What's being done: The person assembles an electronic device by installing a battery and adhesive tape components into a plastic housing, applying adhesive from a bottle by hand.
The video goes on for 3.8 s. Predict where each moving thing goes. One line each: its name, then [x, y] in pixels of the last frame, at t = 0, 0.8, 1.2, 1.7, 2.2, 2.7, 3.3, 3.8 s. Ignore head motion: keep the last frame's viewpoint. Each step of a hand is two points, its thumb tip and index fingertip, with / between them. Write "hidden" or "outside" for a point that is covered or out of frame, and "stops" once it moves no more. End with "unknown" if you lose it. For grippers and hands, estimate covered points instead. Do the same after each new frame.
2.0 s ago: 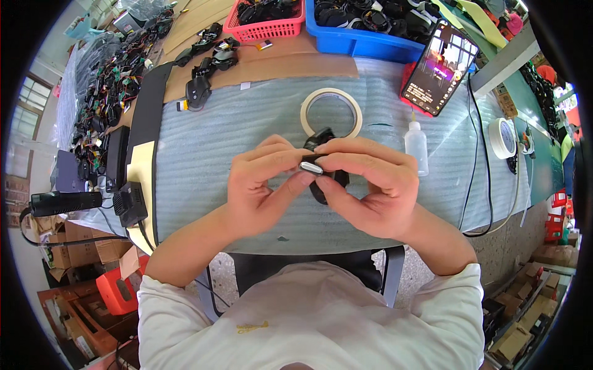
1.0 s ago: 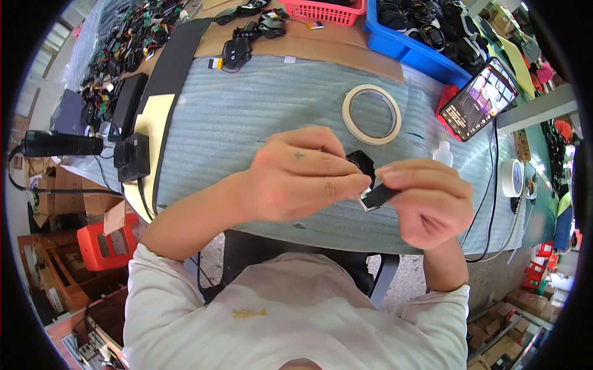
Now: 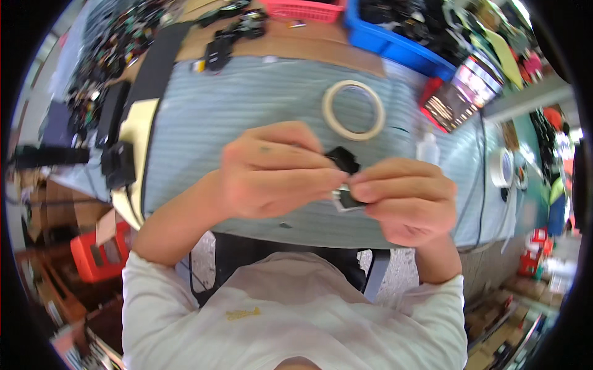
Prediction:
small silver battery with yellow end: [347, 198] [322, 142] [333, 153] [329, 146] [336, 175] [335, 144] [331, 130] [335, 144]
black foam tape strip: [351, 197] [331, 139] [342, 154] [329, 151] [342, 185] [349, 148] [344, 142] [336, 150]
left hand: [324, 188]/[336, 177] [317, 157]/[329, 141] [319, 162]/[330, 150] [319, 156]/[328, 144] [322, 182]/[341, 170] [321, 158]/[333, 139] [318, 139]/[325, 119] [317, 149]/[328, 141]
right hand: [375, 200]/[373, 205] [351, 170]/[360, 161] [338, 170]/[356, 174] [322, 204]/[351, 209] [348, 190]/[355, 168] [355, 161]/[359, 148] [352, 154]/[350, 147] [341, 157]/[344, 156]

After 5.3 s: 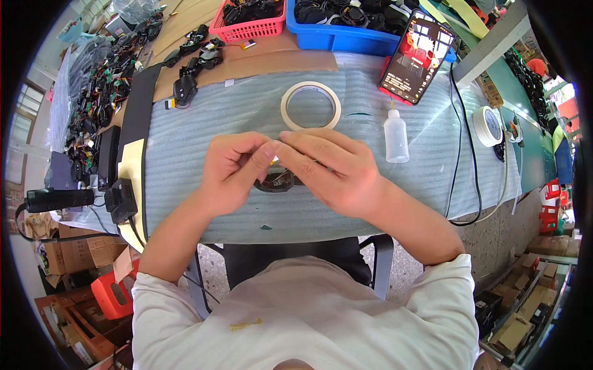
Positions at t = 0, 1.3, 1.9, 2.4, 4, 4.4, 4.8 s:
black plastic housing with circuit board: [296, 178] [304, 147] [309, 137] hidden [298, 139] [292, 141] [288, 138]
rounded black plastic cover: [274, 180] [321, 164] hidden hidden [301, 169] [292, 167] [298, 164]
small silver battery with yellow end: [276, 153] [334, 105] [330, 111] [307, 159] [306, 123] [307, 127] [296, 126]
black foam tape strip: hidden hidden [331, 125] [311, 173] hidden hidden hidden
left hand: [269, 145]/[275, 153] [306, 163]/[304, 122] [284, 144]/[292, 116] [315, 181]/[318, 120] [296, 134]/[312, 113] [291, 147]/[301, 111] [286, 146]/[294, 111]
right hand: [297, 165]/[285, 148] [334, 115]/[339, 103] [334, 115]/[321, 115] [318, 156]/[296, 170] [321, 128]/[316, 119] [319, 132]/[315, 123] [311, 131]/[306, 122]

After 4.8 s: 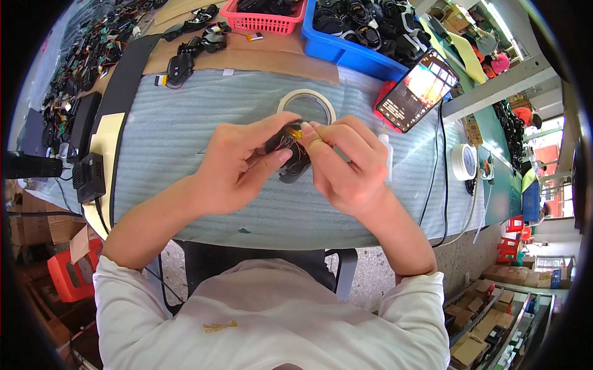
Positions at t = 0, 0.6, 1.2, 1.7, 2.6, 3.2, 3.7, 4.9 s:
black plastic housing with circuit board: [288, 145] [282, 148] [267, 125] [286, 133] [286, 136] [284, 151] [290, 155] [294, 154]
rounded black plastic cover: [293, 173] [290, 183] [284, 160] [288, 173] [268, 183] [277, 191] [287, 192] [296, 198]
small silver battery with yellow end: [297, 134] [293, 138] [275, 114] [291, 131] [290, 132] [296, 147] [295, 142] [285, 147]
left hand: [282, 152]/[297, 119] [282, 128]/[295, 123] [259, 110]/[274, 98] [275, 127]/[294, 109] [277, 121]/[296, 113] [285, 147]/[301, 124] [286, 154]/[301, 124] [273, 134]/[305, 134]
right hand: [310, 142]/[309, 133] [302, 148]/[305, 131] [284, 176]/[302, 135] [310, 146]/[313, 126] [306, 151]/[313, 137] [300, 151]/[311, 149] [302, 149]/[314, 141] [336, 155]/[331, 130]

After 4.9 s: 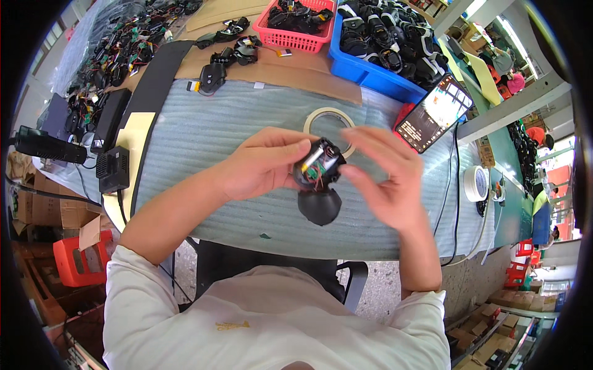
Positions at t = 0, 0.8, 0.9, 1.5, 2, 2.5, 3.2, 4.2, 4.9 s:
black plastic housing with circuit board: [320, 165] [325, 185] [324, 185] [336, 186] [336, 186] [333, 185] stops
rounded black plastic cover: [319, 205] [308, 216] [308, 217] [312, 213] stops
small silver battery with yellow end: [312, 158] [323, 182] [323, 184] [339, 186] [339, 186] [333, 184] stops
translucent glue bottle: hidden [396, 182] [404, 196] [406, 172] [400, 171] [408, 171] [402, 181] [400, 171] [396, 184]
left hand: [303, 145]/[331, 148] [326, 168]/[336, 173] [327, 175]/[335, 176] [327, 193]/[347, 183] [326, 192]/[346, 183] [322, 188]/[345, 181] stops
right hand: [358, 168]/[356, 145] [408, 194]/[390, 181] [402, 201]/[403, 184] [402, 208]/[409, 162] [391, 201]/[406, 155] [403, 188]/[414, 155] [395, 205]/[408, 165] [395, 193]/[401, 152] [393, 217]/[397, 168]

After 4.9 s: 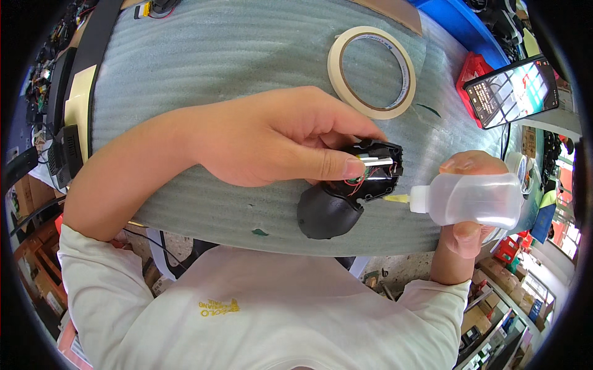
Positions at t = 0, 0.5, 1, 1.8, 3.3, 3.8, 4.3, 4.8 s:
black plastic housing with circuit board: [370, 170] [370, 170] [368, 158] [385, 302] [394, 272] [387, 299] [371, 297] [364, 302]
rounded black plastic cover: [329, 213] [329, 213] [332, 203] [393, 314] [352, 314] [377, 308] [359, 300] [354, 303]
small silver battery with yellow end: [375, 162] [376, 163] [373, 145] [355, 305] [387, 264] hidden hidden hidden
translucent glue bottle: [469, 199] [468, 199] [490, 192] [467, 239] stops
left hand: [360, 177]/[390, 154] [361, 178]/[390, 157] [361, 163]/[387, 142] [336, 329]/[393, 267] [372, 285]/[404, 236] [351, 308]/[408, 285] [354, 320]/[384, 280] [343, 306]/[377, 271]
right hand: [450, 250]/[469, 162] [451, 240]/[470, 165] [464, 210]/[484, 156] [392, 285]/[426, 281] [358, 311]/[382, 310] [365, 301]/[412, 314] [349, 296]/[389, 307] [344, 298]/[388, 307]

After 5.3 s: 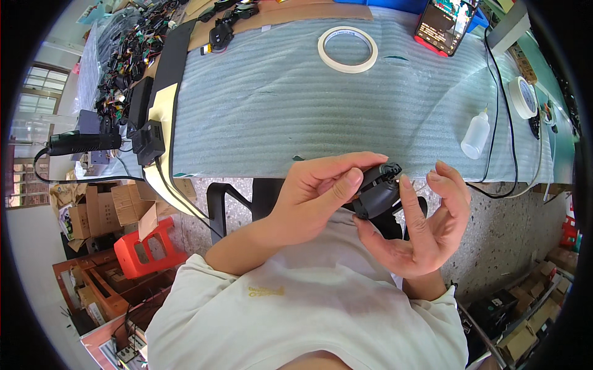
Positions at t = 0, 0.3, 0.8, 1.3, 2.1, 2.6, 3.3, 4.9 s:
black plastic housing with circuit board: [376, 178] [374, 178] [380, 180] [379, 176] [390, 191] [382, 179] [383, 192] [372, 189]
rounded black plastic cover: [378, 199] [375, 199] [383, 202] [385, 199] [397, 218] [392, 200] [386, 213] [374, 213]
left hand: [352, 174]/[380, 161] [352, 173]/[380, 158] [355, 176]/[384, 163] [358, 176]/[382, 157] [369, 190]/[397, 174] [364, 191]/[386, 165] [365, 205]/[387, 176] [353, 205]/[370, 175]
right hand: [376, 214]/[402, 181] [380, 213]/[399, 182] [375, 219]/[406, 181] [380, 216]/[409, 182] [375, 232]/[418, 191] [386, 214]/[414, 180] [388, 225]/[410, 193] [378, 225]/[398, 191]

